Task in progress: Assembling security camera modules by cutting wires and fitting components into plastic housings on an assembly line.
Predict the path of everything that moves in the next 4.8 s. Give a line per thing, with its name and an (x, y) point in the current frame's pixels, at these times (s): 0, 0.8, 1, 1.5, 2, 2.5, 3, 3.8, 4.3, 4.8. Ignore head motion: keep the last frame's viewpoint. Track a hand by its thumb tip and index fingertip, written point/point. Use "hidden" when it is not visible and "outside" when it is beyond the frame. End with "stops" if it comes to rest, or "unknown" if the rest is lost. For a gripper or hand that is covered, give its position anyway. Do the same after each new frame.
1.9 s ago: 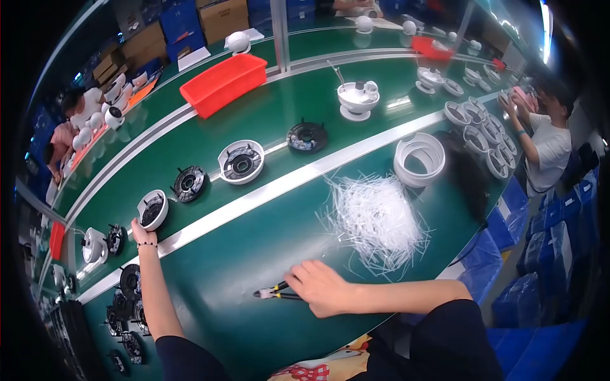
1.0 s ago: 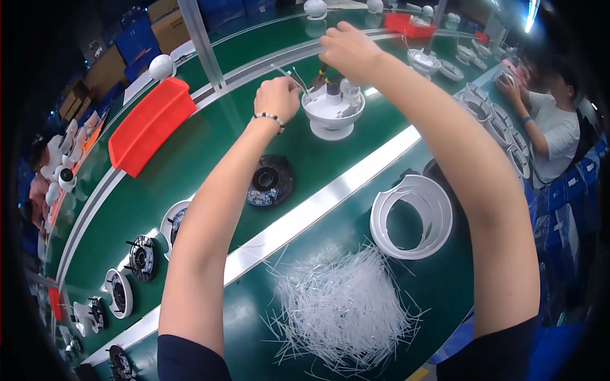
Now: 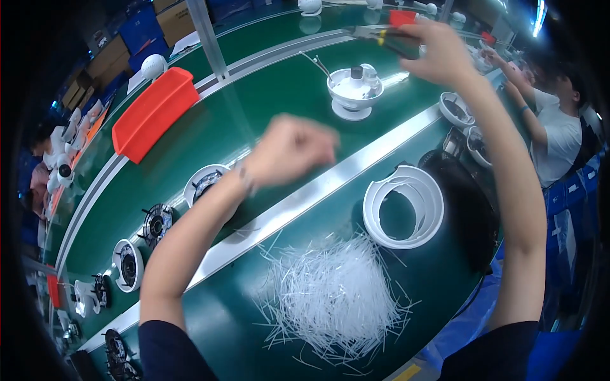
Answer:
yellow-and-black cutting pliers: (379, 37) outside outside outside (234, 298) (194, 347) (169, 358) (225, 341) (175, 310) (100, 228)
black disc with circuit board: (237, 212) (208, 306) (209, 328) (209, 333) (209, 333) (199, 362) outside stops
black disc with circuit board: (158, 225) (158, 225) (158, 225) (204, 220) (151, 372) stops
black disc with circuit board: (101, 291) (101, 291) (101, 291) (101, 291) (101, 291) (101, 291) (101, 291) (145, 255) (146, 343) (146, 343)
black disc with circuit board: hidden (134, 373) (134, 373) (134, 373) (134, 373) (136, 376) outside stops
left hand: (329, 149)/(332, 139) (221, 340)/(211, 323) (224, 350)/(205, 339) (200, 225)/(203, 216) outside/(155, 375) outside/(133, 370) (131, 359)/(124, 351) (143, 274)/(144, 266) (96, 281)/(90, 274) (103, 258)/(102, 258)
right hand: (410, 55)/(401, 25) outside outside outside (249, 322)/(238, 294) (213, 365)/(197, 343) (185, 376)/(175, 355) (233, 363)/(225, 337) (194, 334)/(174, 303) (108, 216)/(95, 212)

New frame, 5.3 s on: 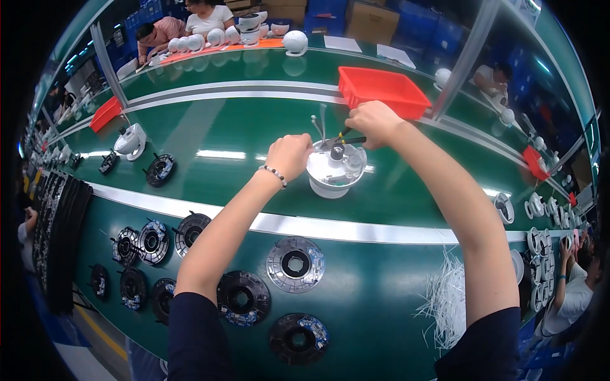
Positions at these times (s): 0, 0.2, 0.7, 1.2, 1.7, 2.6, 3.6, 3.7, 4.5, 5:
yellow-and-black cutting pliers: (341, 139) (366, 126) (466, 247) (338, 327) (340, 322) (345, 320) stops
black disc with circuit board: (295, 264) (295, 264) (295, 264) (295, 264) (295, 264) (295, 264) (295, 264) (295, 264) (295, 264) (216, 287)
black disc with circuit board: (164, 300) (164, 300) (164, 300) (164, 300) (164, 300) (126, 306) (125, 320) stops
left hand: (309, 150)/(306, 147) (307, 146)/(304, 146) (377, 188)/(381, 180) (403, 235)/(404, 231) (230, 282)/(225, 253) (142, 323)/(127, 313) (194, 304)/(174, 282) (218, 316)/(197, 290) (264, 279)/(250, 254) (231, 273)/(208, 247)
right hand: (370, 142)/(359, 129) (392, 136)/(384, 119) (458, 258)/(473, 234) (351, 336)/(354, 314) (355, 330)/(350, 310) (357, 329)/(355, 308) (354, 325)/(356, 306) (353, 325)/(355, 306) (354, 324)/(357, 305) (359, 326)/(360, 307)

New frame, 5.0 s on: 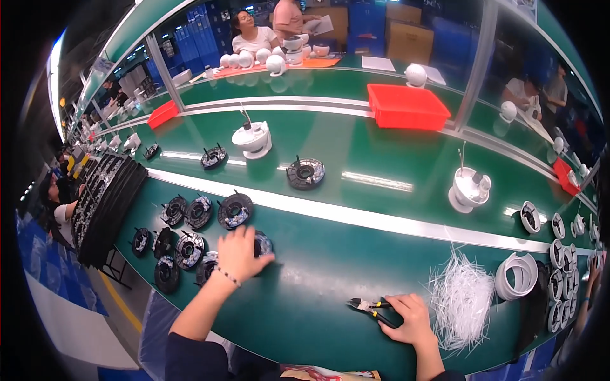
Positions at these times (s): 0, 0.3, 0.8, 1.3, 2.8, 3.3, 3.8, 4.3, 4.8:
yellow-and-black cutting pliers: (374, 309) (370, 307) (367, 306) (366, 309) (403, 260) (404, 260) (393, 303) (337, 327) (343, 325)
black disc with circuit board: (257, 248) (235, 255) stops
black disc with circuit board: (305, 173) (312, 173) (290, 203) (257, 204) stops
black disc with circuit board: (213, 158) (213, 158) (213, 158) (213, 158) (213, 158) (213, 158) (213, 158) (213, 158) (280, 171)
white camera base with wires: (252, 139) (252, 139) (252, 139) (252, 139) (368, 273) (374, 273) (385, 186) (401, 176) (401, 176)
left hand: (272, 252)/(255, 225) (311, 189)/(307, 162) (290, 221)/(280, 205) (303, 195)/(293, 177) (328, 294)/(329, 291) (332, 295)/(333, 292) (366, 212)/(364, 200) (316, 150)/(315, 132) (286, 167)/(276, 162)
right hand: (384, 321)/(389, 300) (382, 319)/(388, 299) (378, 320)/(383, 299) (378, 322)/(384, 302) (424, 284)/(426, 255) (422, 280)/(425, 256) (388, 316)/(404, 292) (348, 336)/(355, 316) (354, 331)/(361, 311)

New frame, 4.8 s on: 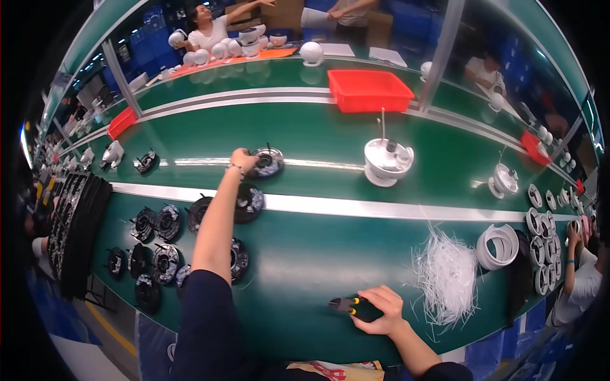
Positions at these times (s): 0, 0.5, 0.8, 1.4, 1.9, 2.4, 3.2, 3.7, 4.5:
yellow-and-black cutting pliers: (353, 306) (362, 303) (359, 309) (354, 303) (330, 295) (334, 291) stops
black disc with circuit board: (246, 203) (246, 203) (246, 203) (246, 203) (246, 203) (246, 203) (259, 198) (326, 182) (328, 198)
black disc with circuit board: (265, 163) (250, 164) (119, 231) (135, 283) hidden hidden (139, 275) stops
white plastic ring housing: (498, 246) (498, 246) (498, 246) (498, 246) (498, 246) (495, 237) (351, 248) (368, 201) (330, 194)
left hand: (269, 158)/(258, 153) (253, 157)/(251, 140) (114, 237)/(108, 230) (120, 281)/(125, 290) (250, 267)/(245, 241) (311, 303)/(321, 280) (259, 193)/(255, 165) (317, 170)/(314, 166) (307, 174)/(335, 176)
right hand: (362, 310)/(367, 291) (366, 310)/(372, 292) (364, 315)/(362, 297) (358, 311)/(358, 291) (340, 312)/(344, 286) (481, 253)/(486, 247) (356, 277)/(357, 270) (347, 207)/(385, 175) (318, 220)/(357, 164)

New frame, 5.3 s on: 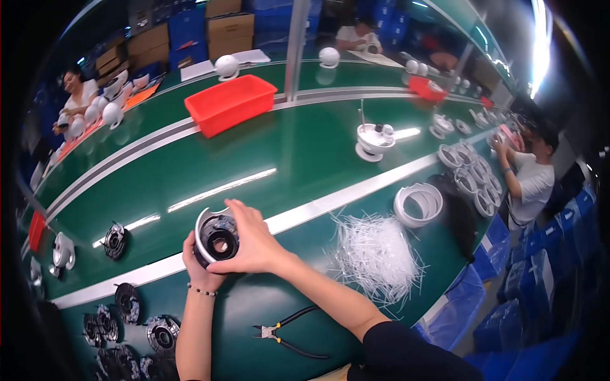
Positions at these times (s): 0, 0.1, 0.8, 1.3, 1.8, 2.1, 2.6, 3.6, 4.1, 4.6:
black disc with circuit board: (219, 241) (223, 242) (195, 252) (183, 265) (209, 256) (246, 201) (211, 214) stops
black disc with circuit board: (115, 240) (115, 240) (115, 240) (115, 240) (115, 240) (115, 240) (158, 223) (174, 229) (192, 234) (215, 226)
white plastic ring housing: (218, 236) (220, 239) (199, 247) (192, 259) (216, 249) (241, 199) stops
white plastic ring housing: (418, 204) (418, 204) (418, 204) (418, 204) (418, 204) (418, 204) (424, 201) (254, 243) (219, 216) (228, 217)
left hand: (190, 232)/(209, 220) (191, 231)/(209, 217) (185, 224)/(220, 210) (185, 222)/(227, 215) (209, 224)/(231, 211) (198, 188)/(208, 184) (162, 200)/(150, 191) (189, 204)/(179, 189) (191, 220)/(204, 204) (191, 207)/(219, 195)
right hand: (213, 269)/(228, 201) (214, 271)/(225, 203) (219, 270)/(231, 200) (229, 280)/(220, 205) (232, 270)/(241, 200) (307, 208)/(317, 178) (448, 195)/(453, 198) (250, 271)/(257, 206) (205, 247)/(238, 187) (215, 248)/(244, 184)

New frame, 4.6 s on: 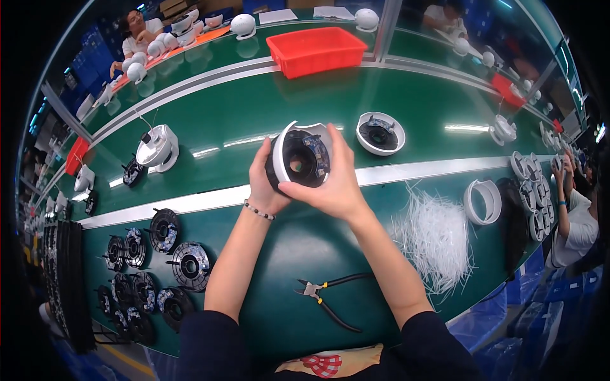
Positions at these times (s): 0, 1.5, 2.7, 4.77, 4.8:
black disc with circuit board: (298, 163) (306, 166) (364, 128) stops
black disc with circuit board: (132, 172) (132, 172) (167, 160) (258, 184) (258, 182)
white plastic ring housing: (303, 158) (304, 165) (364, 128) stops
white plastic ring housing: (482, 202) (482, 202) (486, 197) (277, 171) (277, 170)
left hand: (266, 138)/(301, 133) (280, 160)/(304, 146) (167, 142)/(158, 139) (246, 156)/(281, 147) (246, 155)/(283, 146)
right hand: (285, 189)/(334, 126) (288, 199)/(328, 127) (485, 189)/(487, 193) (265, 211)/(332, 132) (265, 210)/(332, 130)

